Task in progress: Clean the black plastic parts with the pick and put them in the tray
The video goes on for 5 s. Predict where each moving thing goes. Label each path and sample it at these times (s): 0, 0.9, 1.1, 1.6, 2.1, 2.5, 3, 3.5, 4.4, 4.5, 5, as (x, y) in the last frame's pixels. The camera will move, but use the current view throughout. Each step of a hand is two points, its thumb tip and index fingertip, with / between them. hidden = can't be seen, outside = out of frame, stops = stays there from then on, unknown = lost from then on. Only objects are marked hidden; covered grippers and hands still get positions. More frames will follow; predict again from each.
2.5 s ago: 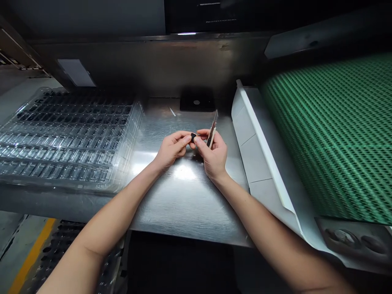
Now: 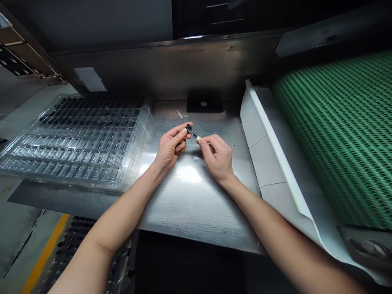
metal pick with pale handle: (198, 139) (199, 139) (197, 139) (198, 138) (197, 138) (200, 137) (205, 137) (203, 139) (205, 138) stops
left hand: (189, 129)/(192, 124) (188, 129)/(190, 123) (188, 129)/(191, 124) (188, 128)/(190, 123) (186, 127)/(188, 122) (186, 128)/(189, 123) (192, 134)/(192, 136) (185, 128)/(185, 137) (179, 125)/(185, 141) (177, 126)/(183, 145) (173, 124)/(186, 135)

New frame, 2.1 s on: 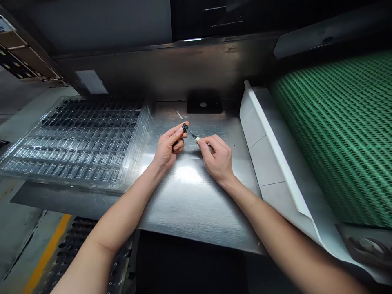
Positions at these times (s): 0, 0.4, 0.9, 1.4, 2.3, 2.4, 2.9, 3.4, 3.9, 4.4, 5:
metal pick with pale handle: (197, 139) (199, 137) (204, 137) (203, 139) (205, 138) (205, 137) (206, 136) (201, 137) (198, 138) (195, 140) (194, 141)
left hand: (186, 128)/(188, 123) (186, 129)/(189, 124) (191, 134)/(191, 137) (185, 128)/(185, 138) (178, 126)/(185, 142) (176, 127)/(183, 146) (173, 125)/(186, 136) (119, 121)/(131, 115) (74, 126)/(75, 124) (74, 133)/(77, 130) (80, 136)/(78, 129)
right hand: (202, 139)/(199, 147) (203, 138)/(200, 145) (202, 140)/(199, 144) (202, 141)/(199, 144) (203, 140)/(202, 142) (203, 140)/(203, 142) (202, 142)/(204, 142) (200, 142)/(200, 143) (198, 142)/(199, 147) (194, 143)/(197, 147) (193, 144)/(196, 146)

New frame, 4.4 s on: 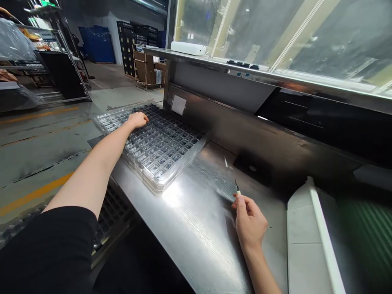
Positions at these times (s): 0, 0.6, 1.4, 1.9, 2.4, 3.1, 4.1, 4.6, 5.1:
metal pick with pale handle: (238, 192) (236, 191) (235, 192) (234, 191) (236, 191) (233, 192) (230, 191) stops
left hand: (146, 122)/(148, 121) (148, 126)/(149, 121) (151, 122)/(147, 121) (172, 139)/(176, 138) (181, 151)/(186, 153) (187, 151)/(189, 152) (195, 161)/(198, 151) (194, 161)/(194, 147) (193, 160)/(194, 146)
right hand: (239, 194)/(233, 198) (237, 194)/(232, 197) (237, 194)/(231, 196) (237, 194)/(230, 196) (237, 194)/(230, 196) (234, 194)/(230, 197) (231, 195)/(227, 197) stops

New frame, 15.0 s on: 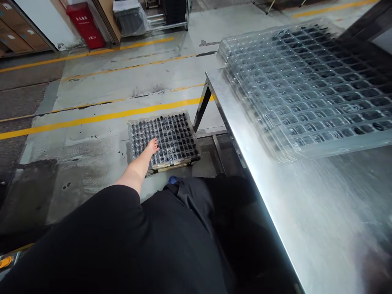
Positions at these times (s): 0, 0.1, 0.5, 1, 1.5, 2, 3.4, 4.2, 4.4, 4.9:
left hand: (157, 138)/(157, 140) (157, 137)/(157, 140) (156, 139)/(156, 141) (179, 114)/(181, 113) (284, 136)/(296, 134) outside outside outside outside outside

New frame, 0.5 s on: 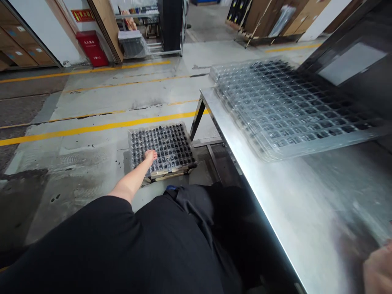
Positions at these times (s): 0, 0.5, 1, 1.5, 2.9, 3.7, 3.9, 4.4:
left hand: (155, 147)/(155, 149) (179, 123)/(181, 122) (263, 135)/(271, 134) outside outside outside outside outside

